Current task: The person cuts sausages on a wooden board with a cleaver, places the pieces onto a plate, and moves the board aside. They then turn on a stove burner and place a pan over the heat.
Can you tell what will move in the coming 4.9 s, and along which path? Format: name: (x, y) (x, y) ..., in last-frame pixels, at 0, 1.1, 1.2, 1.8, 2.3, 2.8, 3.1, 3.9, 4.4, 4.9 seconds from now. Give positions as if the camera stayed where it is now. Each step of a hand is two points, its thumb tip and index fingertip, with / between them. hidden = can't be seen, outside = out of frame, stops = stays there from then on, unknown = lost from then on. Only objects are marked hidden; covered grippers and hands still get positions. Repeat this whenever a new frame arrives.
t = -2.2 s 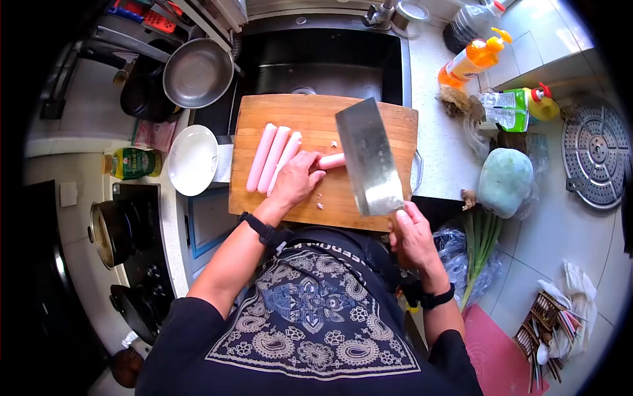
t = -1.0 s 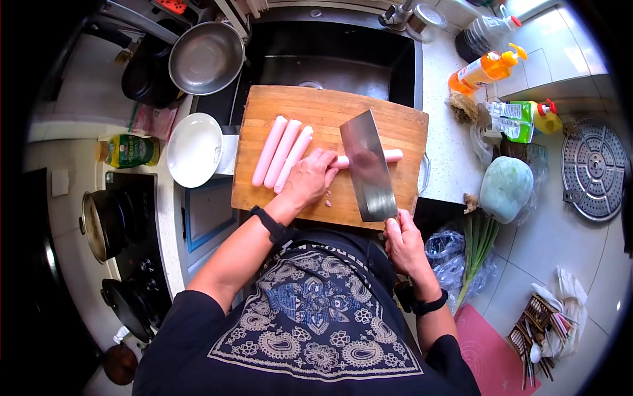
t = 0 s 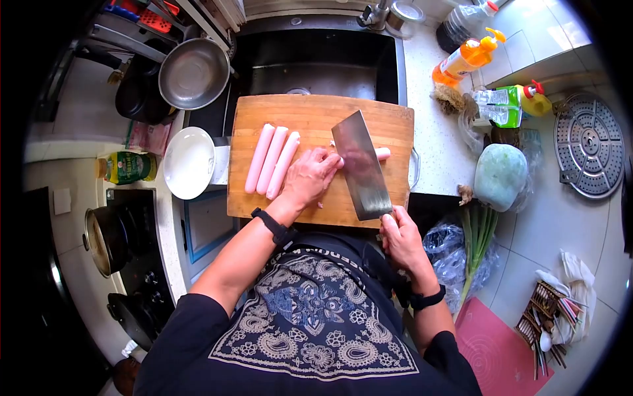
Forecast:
steel cleaver: (362, 166) (379, 168) (377, 167) (385, 167) (397, 168) (418, 161) (403, 168) (410, 163) (360, 167) (349, 169)
pink sausage: (354, 157) (358, 159) (358, 158) (359, 158) (360, 158) (360, 158) (360, 159) (351, 144) stops
left hand: (337, 168)/(338, 158) (341, 165)/(350, 158) (342, 166)/(354, 159) (340, 167)/(360, 157) (340, 165)/(357, 156) (339, 167)/(355, 158) (339, 167)/(354, 159) (322, 157)/(322, 142) (320, 157)/(315, 151) (321, 157)/(316, 155)
right hand: (384, 217)/(381, 211) (398, 218)/(393, 216) (396, 217)/(393, 214) (399, 218)/(397, 218) (413, 216)/(409, 217) (428, 212)/(424, 215) (414, 215)/(410, 217) (419, 216)/(414, 216) (384, 219)/(381, 213) (377, 218)/(375, 215)

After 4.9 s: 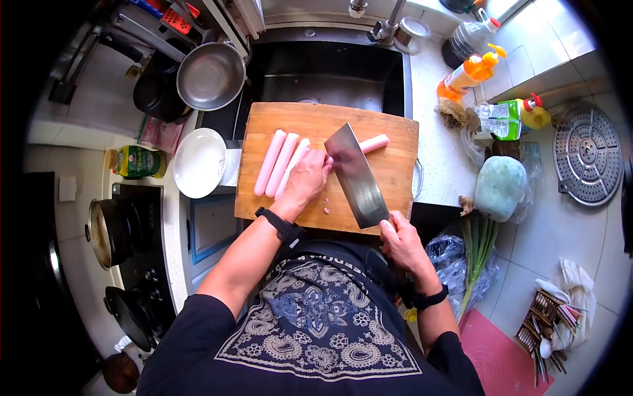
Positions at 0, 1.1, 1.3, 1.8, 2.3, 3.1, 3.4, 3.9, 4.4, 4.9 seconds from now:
steel cleaver: (356, 176) (375, 171) (375, 171) (382, 170) (391, 168) (400, 164) (417, 160) (399, 165) (398, 167) (436, 174)
left hand: (330, 164)/(325, 162) (336, 164)/(336, 154) (342, 162)/(348, 151) (339, 161)/(351, 154) (340, 162)/(348, 154) (340, 162)/(347, 154) (340, 162)/(348, 154) (339, 164)/(347, 153) (375, 150)/(367, 142) (370, 157)/(368, 147)
right hand: (382, 223)/(380, 221) (396, 218)/(395, 223) (395, 218)/(393, 220) (400, 217)/(399, 220) (407, 214)/(406, 215) (415, 210)/(411, 211) (428, 207)/(424, 212) (412, 211)/(410, 216) (408, 217)/(404, 215) (438, 219)/(434, 223)

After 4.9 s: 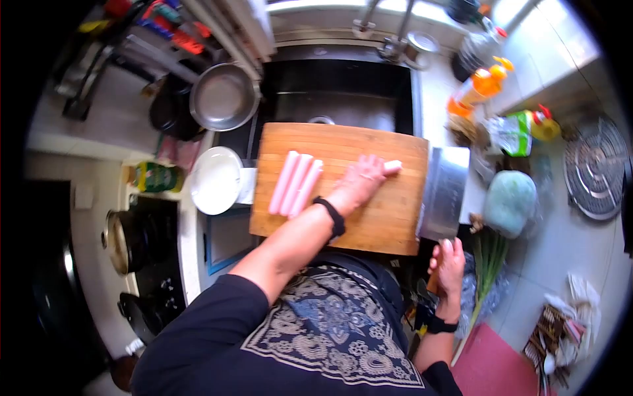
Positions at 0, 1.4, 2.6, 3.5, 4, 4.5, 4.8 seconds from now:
steel cleaver: (444, 194) (379, 184) (397, 198) (366, 203) (364, 203) (366, 202) (374, 191)
pink sausage: (374, 173) (213, 183) stops
pink sausage: (306, 188) (306, 188) (343, 181) (337, 189) (339, 184) stops
left hand: (381, 177)/(379, 167) (273, 191)/(268, 180) (337, 208)/(334, 193) (330, 202)/(325, 201) (331, 203)/(331, 197) (335, 198)/(339, 187) (334, 198)/(338, 185)
right hand: (445, 239)/(442, 243) (396, 235)/(398, 240) (412, 250)/(410, 249) (396, 248)/(396, 250) (396, 245)/(399, 251) (395, 242)/(400, 247) (401, 235)/(405, 243)

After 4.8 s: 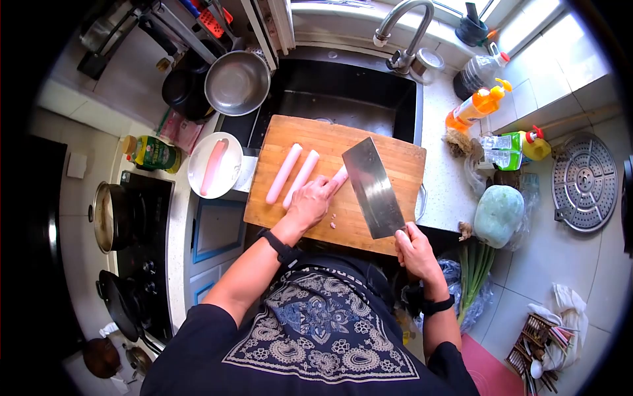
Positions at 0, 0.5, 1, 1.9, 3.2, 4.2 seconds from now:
steel cleaver: (373, 188) (372, 190) (377, 186) (397, 170) (364, 195) (352, 193)
pink sausage: (338, 177) (339, 178) (338, 177) (342, 175) (330, 171) (322, 171)
left hand: (333, 192)/(339, 180) (333, 194)/(343, 173) (333, 196)/(348, 169) (333, 196)/(341, 177) (320, 190)/(316, 175) (312, 186)/(307, 187)
right hand: (396, 232)/(399, 240) (399, 229)/(402, 238) (402, 225)/(405, 234) (414, 214)/(415, 222) (390, 241)/(391, 242) (383, 234)/(385, 241)

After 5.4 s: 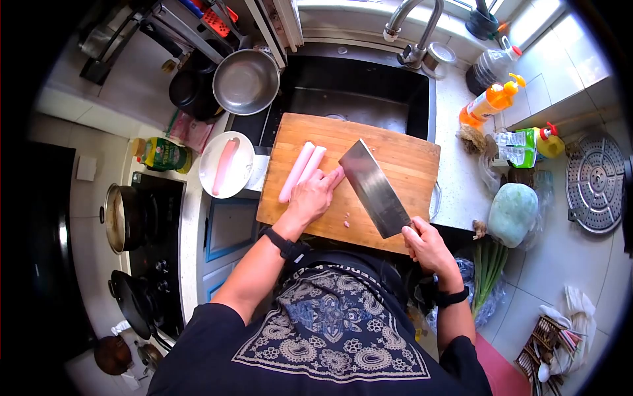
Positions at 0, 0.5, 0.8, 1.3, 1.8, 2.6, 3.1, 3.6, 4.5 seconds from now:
steel cleaver: (374, 189) (378, 186) (393, 171) (381, 179) (396, 170) (414, 187) (402, 182) (402, 185) (416, 193)
pink sausage: (340, 171) (341, 171) (342, 168) (342, 169) (343, 168) (336, 174) (230, 159) (232, 166) (232, 166)
pink sausage: (309, 172) (309, 172) (309, 172) (309, 172) (309, 172) (309, 172) (309, 172) (308, 174) (367, 176)
left hand: (331, 187)/(337, 172) (331, 186)/(341, 170) (330, 189)/(334, 173) (331, 189)/(334, 174) (331, 190)/(333, 173) (339, 177)/(342, 171) (231, 170)/(224, 160) (305, 189)/(301, 175) (356, 194)/(357, 180)
right hand: (403, 229)/(408, 237) (404, 226)/(408, 233) (415, 215)/(418, 225) (405, 221)/(410, 225) (415, 217)/(415, 224) (426, 234)/(424, 239) (417, 229)/(415, 234) (415, 236)/(413, 239) (425, 244)/(422, 244)

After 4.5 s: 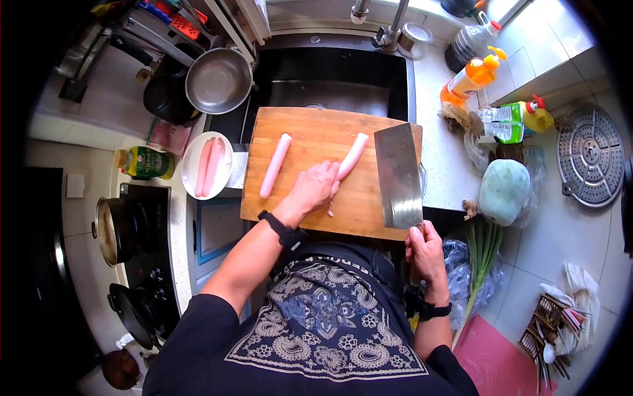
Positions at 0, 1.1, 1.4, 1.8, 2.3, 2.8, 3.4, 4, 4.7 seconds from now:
steel cleaver: (399, 176) (346, 189) (344, 189) (355, 184) (350, 185) (361, 181) (360, 183) (369, 178) (369, 178)
left hand: (337, 182)/(336, 168) (319, 181)/(315, 179) (319, 179)/(315, 176) (320, 182)/(315, 175) (325, 177)/(320, 174) (324, 179)/(322, 172) (330, 179)/(334, 169) (328, 181)/(331, 169) (344, 171)/(343, 166)
right hand: (412, 228)/(409, 228) (373, 231)/(379, 238) (371, 231)/(375, 235) (382, 230)/(382, 233) (377, 228)/(381, 235) (388, 225)/(389, 231) (386, 224)/(389, 232) (393, 221)/(396, 229) (394, 219)/(397, 229)

